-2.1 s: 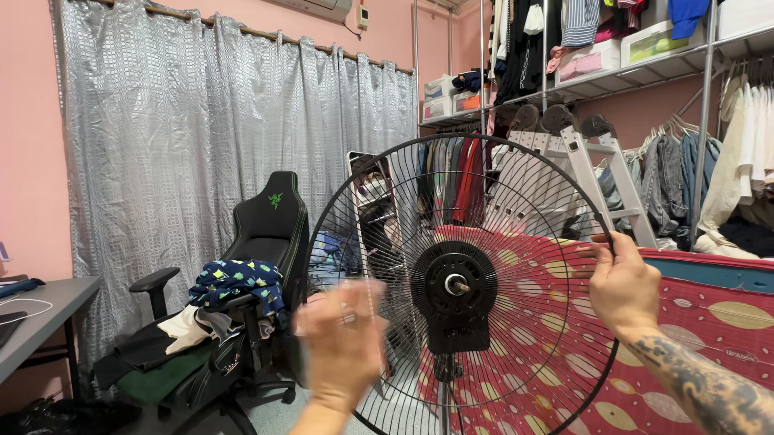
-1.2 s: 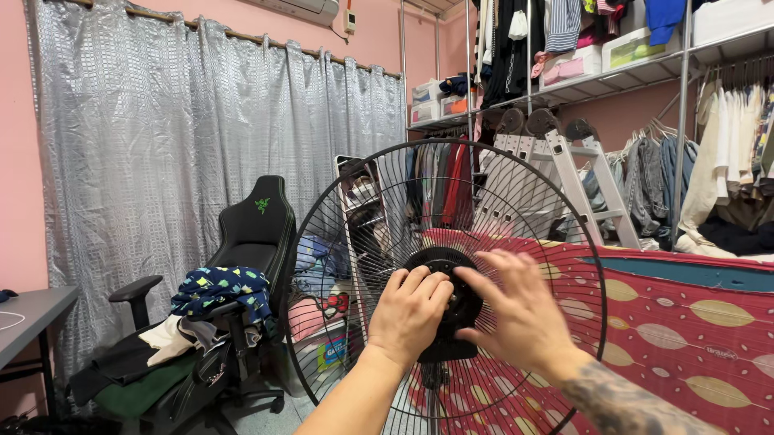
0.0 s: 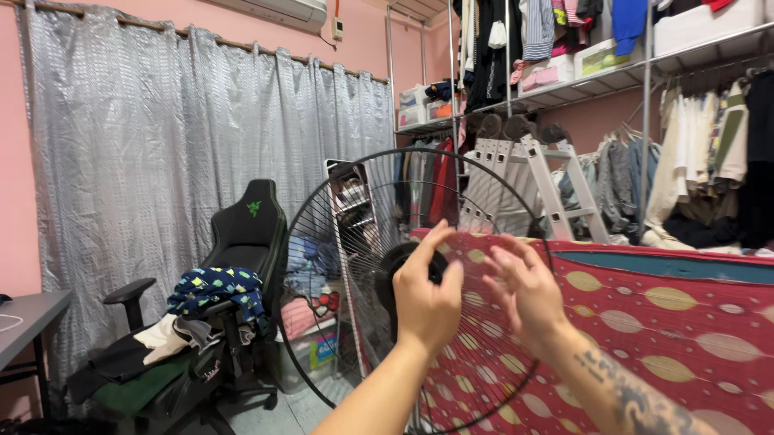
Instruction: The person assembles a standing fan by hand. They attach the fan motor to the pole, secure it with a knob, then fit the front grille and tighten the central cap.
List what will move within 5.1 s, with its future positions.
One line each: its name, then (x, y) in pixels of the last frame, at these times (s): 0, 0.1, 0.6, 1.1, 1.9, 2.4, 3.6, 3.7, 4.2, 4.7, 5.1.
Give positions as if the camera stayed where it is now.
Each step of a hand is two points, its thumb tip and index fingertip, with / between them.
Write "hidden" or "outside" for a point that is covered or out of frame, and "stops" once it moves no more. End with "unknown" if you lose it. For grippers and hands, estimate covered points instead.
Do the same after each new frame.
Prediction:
black plastic locking ring nut: hidden hidden hidden hidden outside outside outside outside outside outside (531, 371)
left hand: (454, 262)/(450, 231) (469, 248)/(463, 220) (600, 233)/(598, 212) outside (681, 414)/(697, 413) outside outside outside outside (679, 431)/(675, 426) (514, 364)/(510, 361)
right hand: (503, 257)/(503, 237) (530, 250)/(523, 230) outside/(747, 222) outside outside outside outside outside outside outside/(716, 399) (532, 398)/(530, 318)

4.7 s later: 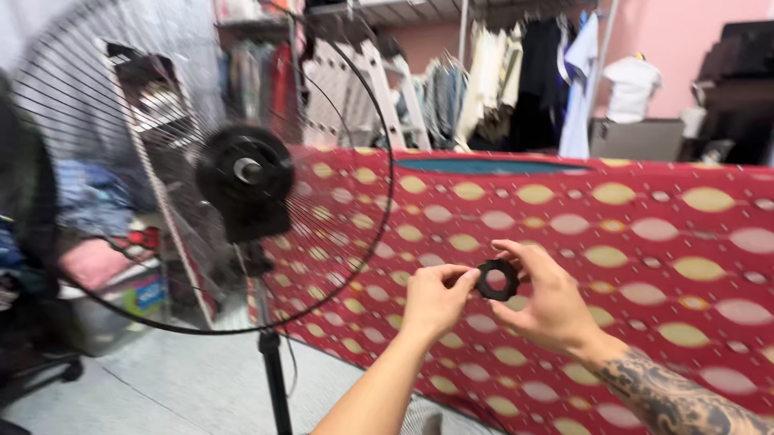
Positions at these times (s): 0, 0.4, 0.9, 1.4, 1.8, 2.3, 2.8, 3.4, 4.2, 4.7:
black plastic locking ring nut: (496, 279) (376, 238) (281, 160) (256, 159) (261, 165) stops
left hand: (475, 272)/(473, 270) (361, 240)/(357, 241) (250, 185)/(240, 179) (249, 180)/(246, 154) (260, 181)/(254, 161) (259, 176)/(257, 164) (263, 177)/(256, 166) (262, 176)/(257, 167) stops
right hand: (496, 302)/(499, 242) (377, 265)/(376, 191) (280, 192)/(278, 124) (259, 186)/(247, 114) (261, 189)/(249, 124) (259, 189)/(254, 135) (261, 189)/(252, 141) (257, 188)/(255, 145) (260, 191)/(251, 143) (270, 192)/(241, 135)

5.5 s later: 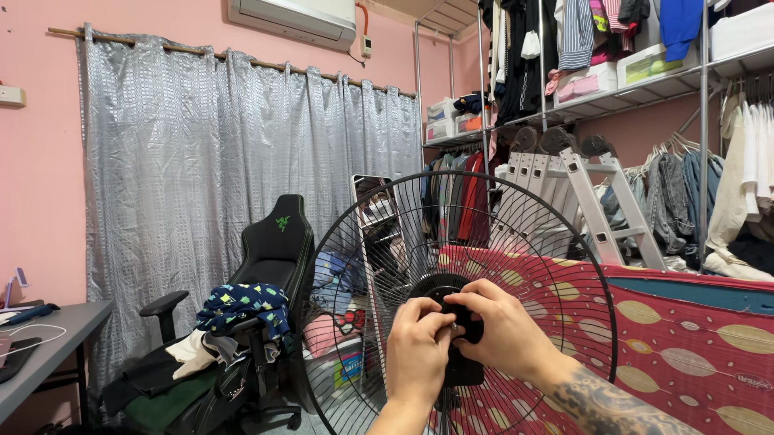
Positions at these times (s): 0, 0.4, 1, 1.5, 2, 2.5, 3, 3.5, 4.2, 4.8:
right hand: (462, 344)/(446, 297) (453, 339)/(450, 293) (458, 340)/(451, 294) (463, 344)/(436, 294) (468, 351)/(453, 291) (479, 351)/(462, 293) (478, 342)/(449, 285) (477, 340)/(452, 282) (481, 336)/(467, 273) (486, 354)/(471, 290)

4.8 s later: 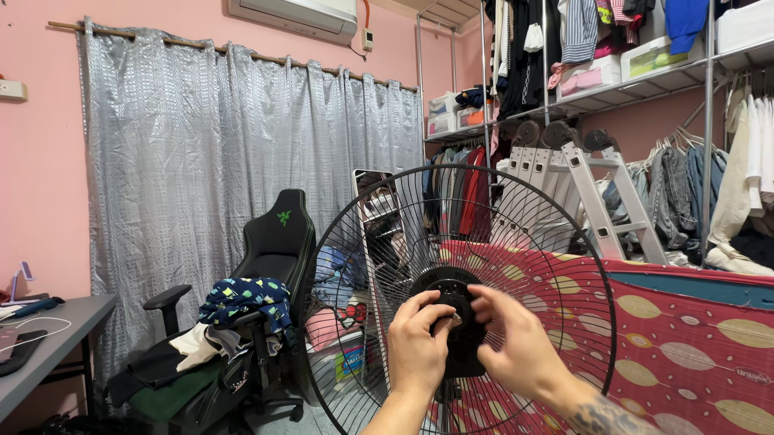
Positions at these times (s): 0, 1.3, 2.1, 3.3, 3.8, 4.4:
right hand: (485, 346)/(470, 284) (482, 335)/(455, 281) (477, 333)/(454, 277) (473, 325)/(438, 271) (485, 350)/(477, 285) (484, 335)/(459, 280)

